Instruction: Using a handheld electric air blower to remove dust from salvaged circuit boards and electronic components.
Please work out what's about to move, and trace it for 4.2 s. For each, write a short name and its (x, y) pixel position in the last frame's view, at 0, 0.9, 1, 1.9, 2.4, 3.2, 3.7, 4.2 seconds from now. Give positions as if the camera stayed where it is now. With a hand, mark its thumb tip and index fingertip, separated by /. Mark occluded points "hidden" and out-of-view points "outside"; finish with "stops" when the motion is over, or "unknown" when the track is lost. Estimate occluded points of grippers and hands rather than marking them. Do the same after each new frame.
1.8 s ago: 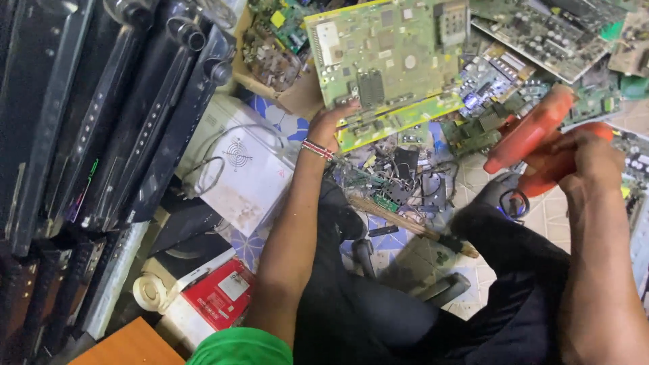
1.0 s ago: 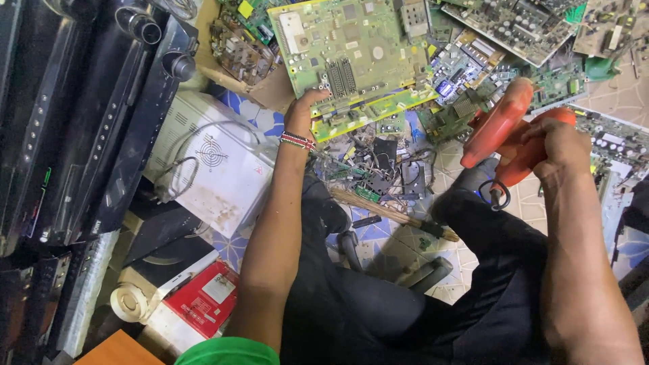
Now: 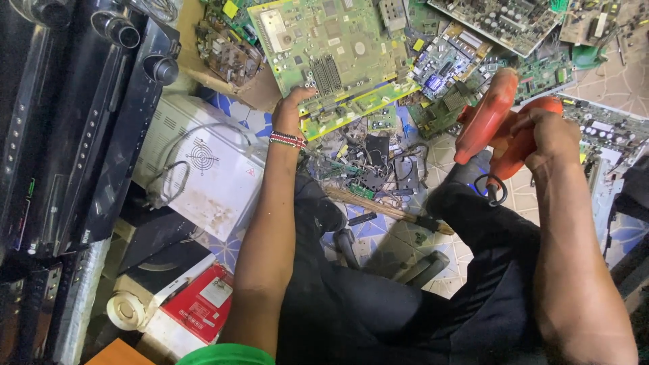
large green circuit board: (333, 59) (340, 53) (339, 54) (347, 50) stops
left hand: (312, 92)/(313, 89) (317, 86)/(307, 86) (316, 83)/(308, 84) (274, 74)/(286, 71) (266, 76)/(281, 70) (273, 74)/(283, 69) (276, 74)/(285, 67) (279, 73)/(286, 68)
right hand: (522, 127)/(526, 118) (513, 125)/(509, 123) (511, 127)/(502, 123) (506, 132)/(517, 116) (512, 130)/(516, 119) stops

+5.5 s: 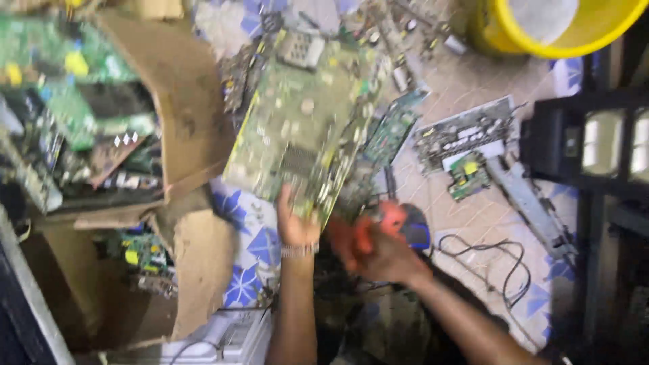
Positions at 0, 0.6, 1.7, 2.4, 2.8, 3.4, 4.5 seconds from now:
orange electric air blower: (363, 235) (406, 207) (371, 305) (397, 264) (409, 255) (352, 309) outside
small green circuit board with blue connector: (303, 225) (303, 225) (303, 225) (303, 225) (320, 199) outside outside
left hand: (289, 177)/(300, 177) outside outside (303, 243)/(299, 240) (323, 193)/(305, 185) outside/(246, 330) (245, 324)/(237, 306)
right hand: (354, 249)/(361, 240) (383, 229)/(385, 217) (363, 301)/(374, 292) (412, 262)/(418, 263) (423, 267)/(425, 259) (375, 312)/(363, 297) outside

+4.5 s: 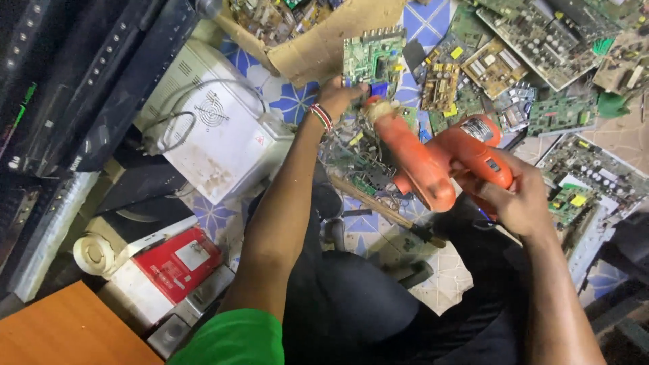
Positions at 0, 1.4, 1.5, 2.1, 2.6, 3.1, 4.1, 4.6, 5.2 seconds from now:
orange electric air blower: (446, 157) (471, 152) (462, 151) (435, 149) (445, 151) (471, 156) (520, 167) (520, 166) (486, 155)
small green circuit board with blue connector: (373, 63) (366, 62) (375, 60) (362, 54) outside outside outside outside outside
small yellow circuit board: (441, 87) (441, 87) (441, 87) (441, 87) (441, 87) (441, 87) (439, 81) (417, 68) (373, 71)
left hand: (369, 84)/(351, 76) (342, 64)/(338, 78) (345, 65)/(340, 81) (336, 66)/(329, 80) (296, 33)/(276, 13) outside (445, 87)/(410, 77) (445, 59)/(405, 60) (381, 72)/(372, 56)
right hand: (476, 188)/(464, 160) (501, 178)/(491, 156) (497, 177)/(486, 159) (465, 182)/(456, 160) (471, 176)/(468, 163) (493, 175)/(499, 161) (531, 180)/(524, 170) (519, 175)/(521, 171) (518, 187)/(507, 176)

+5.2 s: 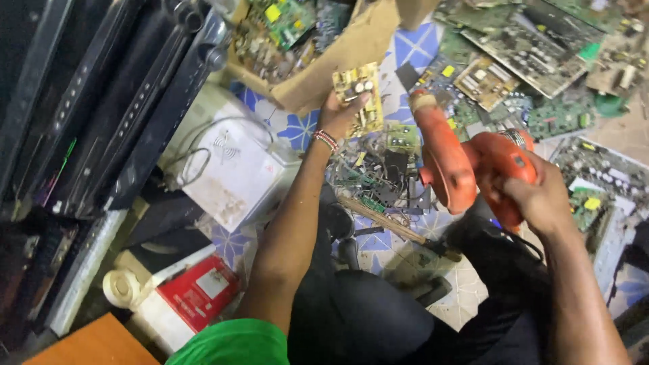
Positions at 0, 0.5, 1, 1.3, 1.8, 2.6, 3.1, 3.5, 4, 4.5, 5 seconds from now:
orange electric air blower: (469, 164) (439, 173) (430, 175) (430, 171) (432, 172) (430, 168) (442, 160) (475, 177) (479, 175) (476, 172) (569, 172)
small yellow circuit board: (359, 98) (354, 94) (351, 93) (354, 92) (351, 109) (347, 106) (354, 106) (338, 95) (292, 25) hidden hidden
left hand: (366, 98)/(358, 85) (354, 89)/(353, 88) (354, 94)/(348, 88) (354, 95)/(332, 88) (352, 95)/(340, 79) (336, 94)/(339, 90) (348, 103)/(347, 94) (321, 80)/(328, 82) (295, 24)/(279, 5) (305, 66)/(306, 66) (430, 106)/(429, 110)
right hand: (503, 192)/(491, 182) (463, 201)/(466, 184) (455, 205)/(450, 181) (455, 201)/(451, 179) (460, 201)/(453, 181) (461, 198)/(455, 180) (471, 191)/(465, 170) (489, 180)/(490, 172) (496, 180)/(498, 183) (498, 180)/(499, 177) (571, 178)/(579, 175)

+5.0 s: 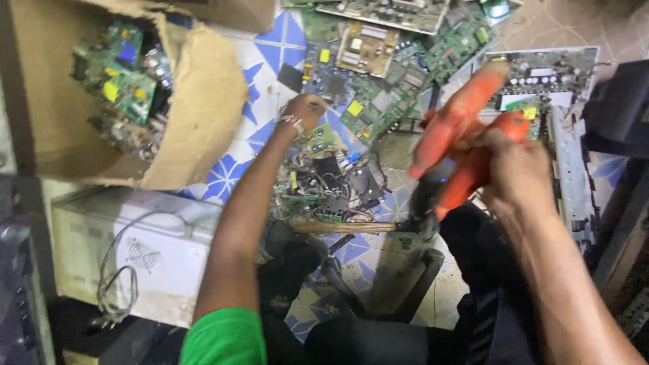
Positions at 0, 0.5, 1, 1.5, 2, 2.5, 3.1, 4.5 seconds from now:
orange electric air blower: (467, 140) (465, 132) (427, 154) (332, 213) (340, 211) (332, 210) (335, 210) (350, 202)
yellow power board with silver heat sinks: (366, 48) (364, 44) (249, 113) (253, 149) (249, 158) (244, 149) (240, 138) (227, 139)
left hand: (323, 102)/(325, 104) (360, 40)/(360, 56) (246, 138)/(240, 149) (242, 166)/(243, 153) (247, 175)/(245, 164) (239, 171)/(240, 161) (232, 164)/(228, 149) (215, 165)/(208, 144)
right hand: (472, 145)/(477, 140) (468, 159)/(471, 150) (439, 167)/(438, 168) (377, 233)/(359, 215) (387, 229)/(374, 214) (381, 233)/(365, 216) (378, 236)/(364, 218) (389, 221)/(369, 200)

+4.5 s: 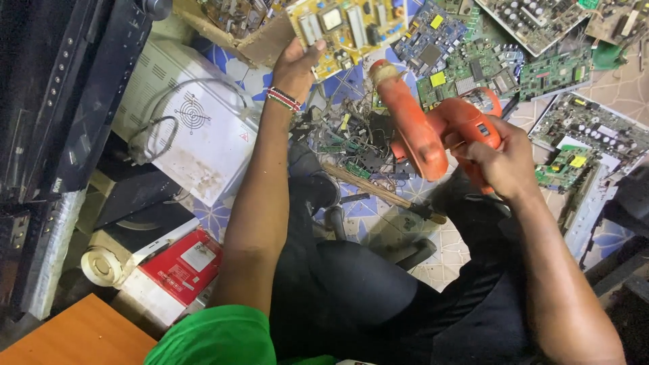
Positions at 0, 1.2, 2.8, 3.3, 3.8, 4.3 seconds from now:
orange electric air blower: (438, 127) (457, 115) (454, 117) (445, 123) (446, 138) (466, 185)
yellow power board with silver heat sinks: (348, 28) (352, 38) outside (288, 1) hidden hidden
left hand: (325, 46)/(323, 26) (325, 42)/(321, 24) outside (255, 16)/outside outside (420, 44)/(390, 10)
right hand: (466, 154)/(454, 133) (486, 147)/(471, 124) (484, 136)/(474, 109) (466, 132)/(469, 110) (442, 147)/(446, 145) (446, 203)/(434, 181)

